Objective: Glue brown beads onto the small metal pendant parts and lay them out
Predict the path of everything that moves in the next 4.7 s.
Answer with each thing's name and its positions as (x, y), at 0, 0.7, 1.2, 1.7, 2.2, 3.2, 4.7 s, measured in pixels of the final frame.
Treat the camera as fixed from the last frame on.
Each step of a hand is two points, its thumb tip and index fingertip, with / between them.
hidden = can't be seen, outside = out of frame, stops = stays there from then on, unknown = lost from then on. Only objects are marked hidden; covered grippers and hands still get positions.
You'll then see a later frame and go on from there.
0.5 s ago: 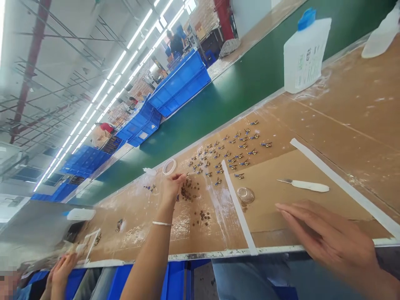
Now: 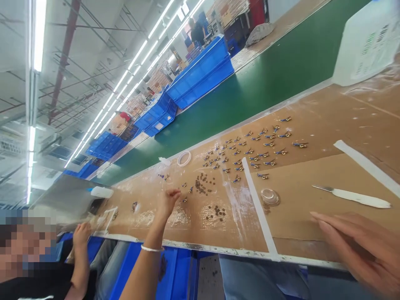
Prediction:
small metal pendant part: (185, 200) (220, 199) (267, 190) (257, 190) (220, 217) (223, 217) (290, 272)
left hand: (182, 190)/(182, 192) (215, 202)/(215, 198) (257, 191)/(261, 193) (249, 192)/(250, 194) (217, 219)/(217, 219) (220, 218)/(222, 219) (275, 277)/(292, 285)

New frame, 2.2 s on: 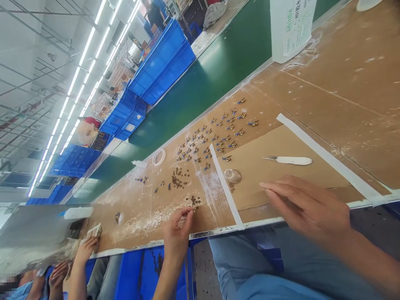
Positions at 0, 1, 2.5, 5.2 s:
small metal pendant part: (194, 209) (197, 208) (234, 249) hidden
small metal pendant part: (156, 190) (156, 190) hidden (162, 197)
left hand: (192, 212)/(193, 211) (194, 210)/(197, 210) (228, 252)/(238, 254) (169, 195)/(171, 192)
right hand: (269, 190)/(262, 186) (269, 189)/(262, 185) (249, 247)/(238, 243) (265, 191)/(263, 186)

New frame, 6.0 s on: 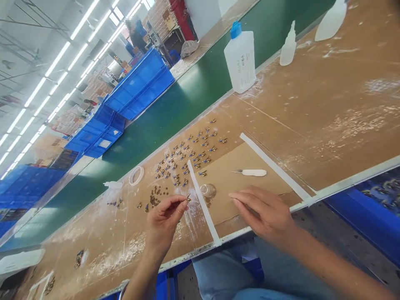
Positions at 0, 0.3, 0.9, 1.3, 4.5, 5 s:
small metal pendant part: (189, 198) (198, 191) (201, 190) (159, 234) (167, 246) (166, 245)
left hand: (187, 203)/(186, 200) (194, 196)/(197, 196) (197, 193)/(201, 194) (159, 238)/(159, 235) (164, 249)/(167, 247) (164, 248)/(165, 245)
right hand: (238, 200)/(231, 197) (239, 201)/(233, 196) (239, 200)/(233, 196) (240, 203)/(233, 200) (235, 208)/(232, 200) unknown

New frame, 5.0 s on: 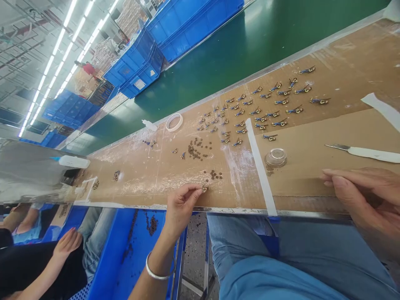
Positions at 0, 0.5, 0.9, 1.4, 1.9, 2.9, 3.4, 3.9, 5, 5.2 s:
small metal pendant part: (204, 189) (205, 188) (207, 187) (207, 186) (208, 185) (268, 223) (281, 237) (208, 142) hidden hidden
left hand: (202, 190)/(202, 189) (202, 191)/(204, 191) (203, 189)/(205, 190) (204, 188)/(206, 189) (204, 187)/(208, 189) (258, 233)/(274, 231) (264, 258)/(288, 247) (207, 148)/(210, 148) (175, 154)/(176, 153) (174, 150)/(173, 153)

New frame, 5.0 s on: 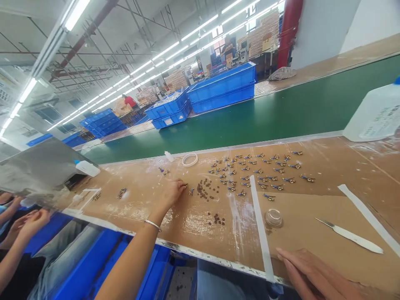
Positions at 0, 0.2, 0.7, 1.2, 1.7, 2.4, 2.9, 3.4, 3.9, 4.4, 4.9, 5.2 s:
small metal pendant part: (186, 185) (184, 186) (243, 201) (270, 206) (266, 204) (212, 213) (205, 218) (208, 213) (210, 221) stops
left hand: (187, 187)/(187, 187) (187, 184)/(185, 186) (246, 203)/(246, 202) (274, 206)/(275, 210) (271, 205)/(272, 209) (217, 216)/(211, 213) (210, 218)/(205, 217) (212, 213)/(208, 213) (210, 221)/(210, 224) (211, 220)/(211, 224) (213, 221)/(215, 224) (214, 222)/(216, 225)
right hand: (293, 272)/(280, 249) (290, 267)/(278, 252) (306, 259)/(296, 249) (320, 250)/(317, 242) (326, 252)/(319, 242) (326, 255)/(322, 248) (319, 255)/(311, 246) (316, 256)/(310, 245) stops

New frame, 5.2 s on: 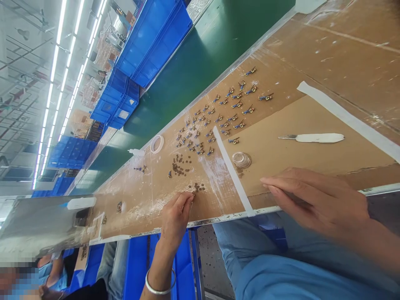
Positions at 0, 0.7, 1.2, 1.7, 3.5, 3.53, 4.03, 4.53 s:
small metal pendant part: (194, 193) (222, 220) (228, 226) (220, 145) hidden hidden hidden hidden
small metal pendant part: (170, 174) (170, 174) (170, 174) (170, 174) (173, 181) (175, 182) (215, 168) (230, 156)
left hand: (191, 197)/(195, 198) (219, 224)/(217, 221) (224, 231)/(227, 232) (219, 147)/(219, 149) (172, 184)/(174, 178) (174, 184)/(176, 179) (214, 168)/(211, 169) (226, 159)/(225, 159)
right hand: (273, 186)/(262, 182) (235, 225)/(228, 221) (238, 232)/(230, 229) (297, 166)/(284, 163) (289, 176)/(284, 170) (289, 176)/(284, 170) (294, 167)/(285, 165) (297, 165)/(290, 160)

